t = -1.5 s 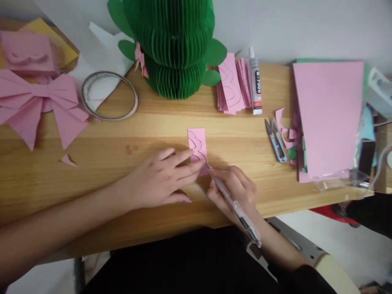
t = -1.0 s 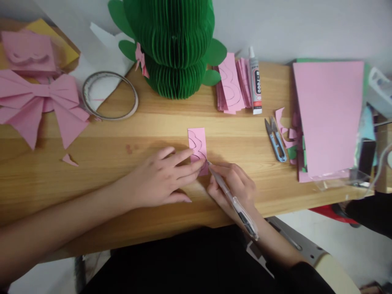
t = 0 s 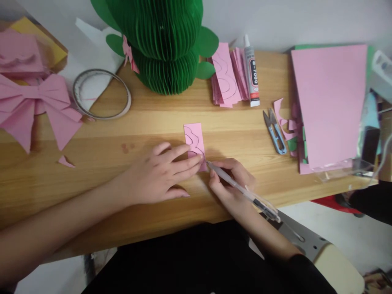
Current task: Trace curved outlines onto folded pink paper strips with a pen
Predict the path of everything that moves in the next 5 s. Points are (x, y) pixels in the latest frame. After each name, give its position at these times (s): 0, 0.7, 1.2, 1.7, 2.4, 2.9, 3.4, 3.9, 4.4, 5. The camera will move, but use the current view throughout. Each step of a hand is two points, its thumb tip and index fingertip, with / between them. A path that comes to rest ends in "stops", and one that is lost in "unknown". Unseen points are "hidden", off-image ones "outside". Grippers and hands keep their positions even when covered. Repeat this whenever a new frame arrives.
clear pen: (243, 191) (241, 196) (241, 192) (241, 195) (242, 193) (243, 192) (244, 194) (227, 198) (248, 188) (246, 181)
left hand: (193, 188)/(201, 166) (193, 187)/(199, 165) (192, 188)/(200, 165) (192, 185)/(199, 165) (192, 187)/(200, 165) (192, 188)/(200, 166) (193, 187)/(200, 167) (193, 173)/(199, 168) (196, 163)/(199, 166) (195, 160)/(201, 163)
right hand: (213, 170)/(213, 169) (212, 176)/(209, 172) (213, 171)/(212, 168) (212, 175)/(211, 171) (211, 175)/(211, 172) (213, 171)/(212, 169) (212, 175)/(212, 173) (209, 173)/(206, 162) (216, 173)/(214, 170) (212, 169)/(212, 168)

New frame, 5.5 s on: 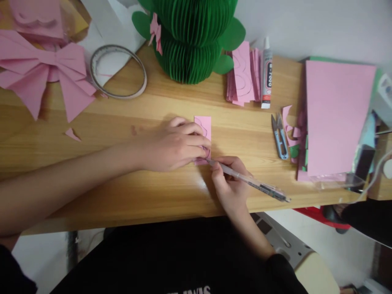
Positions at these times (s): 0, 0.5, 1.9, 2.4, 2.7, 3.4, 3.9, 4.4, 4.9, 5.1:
clear pen: (247, 180) (245, 180) (238, 204) (214, 203) (209, 197) (219, 267) (367, 168) (249, 122) (217, 169) (216, 173)
folded pink strip with traced outline: (203, 137) (203, 137) (203, 137) (203, 137) (200, 139) (197, 213) (305, 97) (245, 72) stops
wavy pink paper template: (203, 134) (203, 134) (203, 134) (189, 143) (171, 158) (174, 154) stops
left hand: (204, 154)/(205, 158) (204, 153)/(205, 159) (200, 155)/(202, 157) (182, 170)/(188, 159) (164, 172)/(171, 166) (160, 207)/(164, 200) (136, 197)/(154, 191) (157, 189)/(172, 185) (192, 208)/(193, 189) (190, 219)/(196, 204)
right hand: (214, 164)/(213, 164) (211, 165)/(209, 164) (218, 179)/(215, 162) (207, 178)/(200, 164) (204, 176)/(197, 162) (215, 235)/(204, 227) outside/(369, 90) (256, 97)/(241, 97) (219, 145)/(208, 146) (222, 158)/(208, 150)

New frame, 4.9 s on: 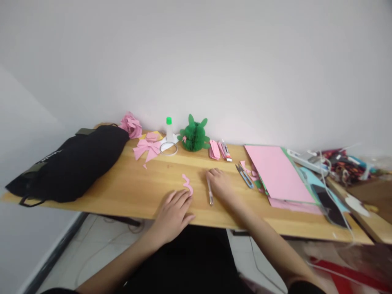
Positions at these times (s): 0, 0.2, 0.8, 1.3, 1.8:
wavy pink paper template: (187, 184) (187, 184) (195, 205) (221, 184) (241, 178)
left hand: (193, 210)/(195, 198) (192, 223)/(196, 214) (192, 224)/(197, 221) (197, 208)/(202, 207) (208, 160)/(212, 160)
right hand: (209, 176)/(203, 178) (210, 180)/(203, 178) (201, 206)/(203, 218) (220, 187)/(220, 197) (230, 149)/(234, 149)

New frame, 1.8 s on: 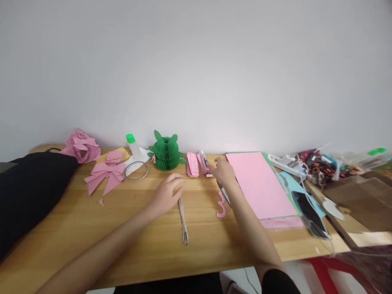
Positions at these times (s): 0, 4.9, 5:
left hand: (182, 185)/(187, 183) (188, 168)/(184, 162) (187, 167)/(183, 161)

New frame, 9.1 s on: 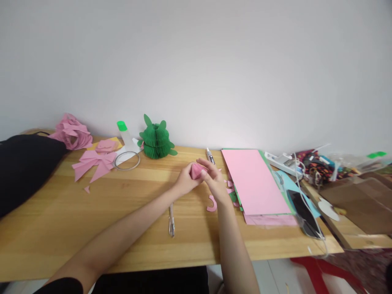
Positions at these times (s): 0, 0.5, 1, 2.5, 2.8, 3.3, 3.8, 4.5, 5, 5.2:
stack of folded pink strips: (198, 171) (199, 172) (158, 156) (169, 181) (171, 190) (171, 188) (172, 191) (173, 192) (177, 168) (185, 150)
left hand: (204, 169)/(202, 168) (206, 171)/(205, 167) (171, 148)/(174, 146) unknown
right hand: (199, 169)/(197, 160) (186, 181)/(190, 165) (176, 194)/(181, 192) (152, 190)/(156, 179) (156, 205)/(160, 177) (158, 210)/(151, 195) (164, 207)/(167, 174) (157, 204)/(161, 188) (163, 160)/(168, 163) (175, 134)/(175, 139)

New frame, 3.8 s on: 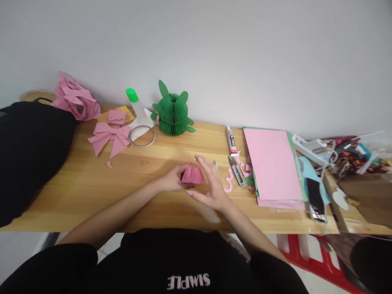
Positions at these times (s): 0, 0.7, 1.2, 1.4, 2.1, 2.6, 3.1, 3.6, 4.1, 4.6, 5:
stack of folded pink strips: (192, 175) (194, 176) (204, 159) (223, 147) (239, 134) (241, 133) (243, 135) stops
left hand: (198, 186)/(200, 177) (198, 185)/(198, 177) (216, 176)/(214, 163) (235, 154)/(236, 139) (230, 112)/(240, 122) (235, 121)/(250, 113) (235, 117)/(248, 112) (225, 114)/(243, 120) (226, 113)/(244, 129) (235, 118)/(251, 116) (236, 117)/(252, 117)
right hand: (187, 191)/(190, 160) (180, 188)/(181, 170) (191, 152)/(192, 151) (215, 127)/(207, 127) (246, 109)/(232, 106) (238, 113)/(233, 108) (242, 113)/(232, 110) (241, 116)/(229, 111) (237, 114)/(227, 110) stops

